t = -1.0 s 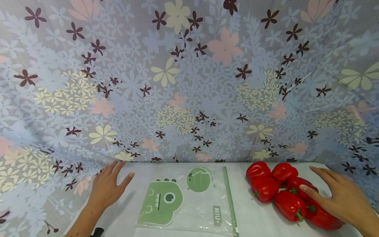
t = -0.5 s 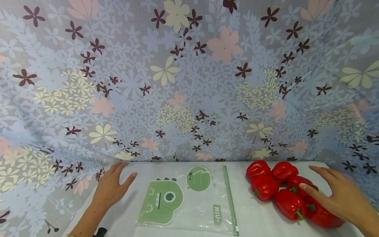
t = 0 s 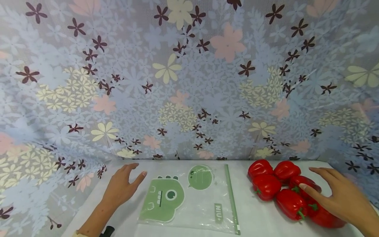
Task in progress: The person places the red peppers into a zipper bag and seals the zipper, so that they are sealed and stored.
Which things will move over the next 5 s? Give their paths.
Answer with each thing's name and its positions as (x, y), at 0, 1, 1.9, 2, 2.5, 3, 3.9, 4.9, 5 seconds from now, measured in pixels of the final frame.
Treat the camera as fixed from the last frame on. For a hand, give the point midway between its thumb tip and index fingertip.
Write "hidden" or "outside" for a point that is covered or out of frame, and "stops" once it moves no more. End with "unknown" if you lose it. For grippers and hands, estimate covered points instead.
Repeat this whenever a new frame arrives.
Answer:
red bell pepper: (291, 204) (291, 204) (291, 204) (291, 204) (291, 204) (291, 204) (290, 204) (284, 207) (283, 207)
left hand: (147, 167) (182, 176) (220, 182) (223, 184) (235, 189) (238, 190) (234, 195) (230, 191) (229, 190)
right hand: (310, 178) (300, 188) (286, 196) (286, 196) (282, 198) (281, 201) (286, 205) (281, 209) (280, 209)

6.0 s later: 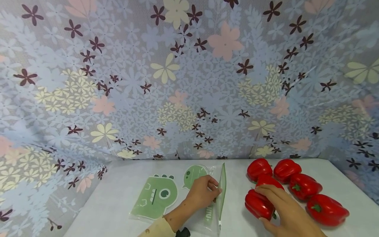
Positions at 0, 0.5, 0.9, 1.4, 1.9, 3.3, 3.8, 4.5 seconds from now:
red bell pepper: (260, 204) (240, 196) (231, 184) (229, 183) (225, 190) (213, 191) (212, 192) (208, 191)
left hand: (224, 187) (222, 189) (222, 187) (220, 184) (217, 181) (221, 177) stops
right hand: (260, 207) (240, 195) (232, 184) (231, 182) (228, 188) (222, 186) (221, 187) (219, 191)

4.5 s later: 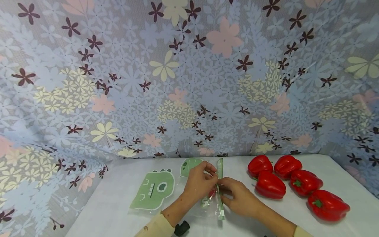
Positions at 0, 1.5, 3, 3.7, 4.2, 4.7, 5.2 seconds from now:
red bell pepper: (271, 186) (268, 185) (262, 182) (254, 178) (248, 178) (241, 177) (229, 181)
right hand: (220, 188) (261, 182) (260, 180) (255, 177) (248, 176) (244, 175) (236, 180)

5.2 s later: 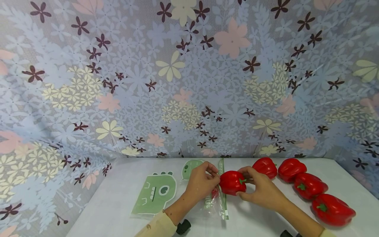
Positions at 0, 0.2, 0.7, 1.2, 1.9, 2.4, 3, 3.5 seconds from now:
red bell pepper: (233, 183) (232, 184) (231, 185) (223, 190) (214, 193) (209, 194) (206, 193) (206, 193)
right hand: (240, 182) (239, 182) (239, 184) (231, 188) (226, 188) (222, 193) (228, 191) (239, 193)

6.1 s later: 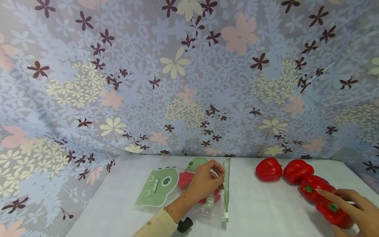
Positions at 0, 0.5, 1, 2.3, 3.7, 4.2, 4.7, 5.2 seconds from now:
red bell pepper: (336, 210) (316, 199) (280, 192) (235, 194) (210, 193) (208, 193) (205, 191) (205, 191)
right hand: (327, 210) (311, 205) (284, 196) (242, 192) (220, 190) (223, 191) (235, 187) (256, 171)

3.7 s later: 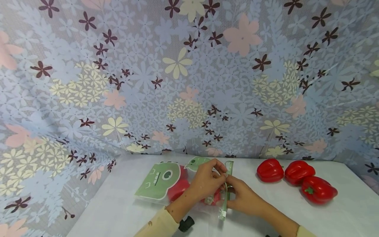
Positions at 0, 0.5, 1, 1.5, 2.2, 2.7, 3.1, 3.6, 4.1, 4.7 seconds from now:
red bell pepper: (270, 170) (270, 170) (270, 170) (270, 170) (269, 171) (269, 171) (264, 171) (256, 172) (245, 177) (232, 187)
right hand: (221, 190) (224, 191) (237, 187) (257, 172) (272, 172) (273, 169) (269, 170) (260, 172) (249, 177) (235, 185)

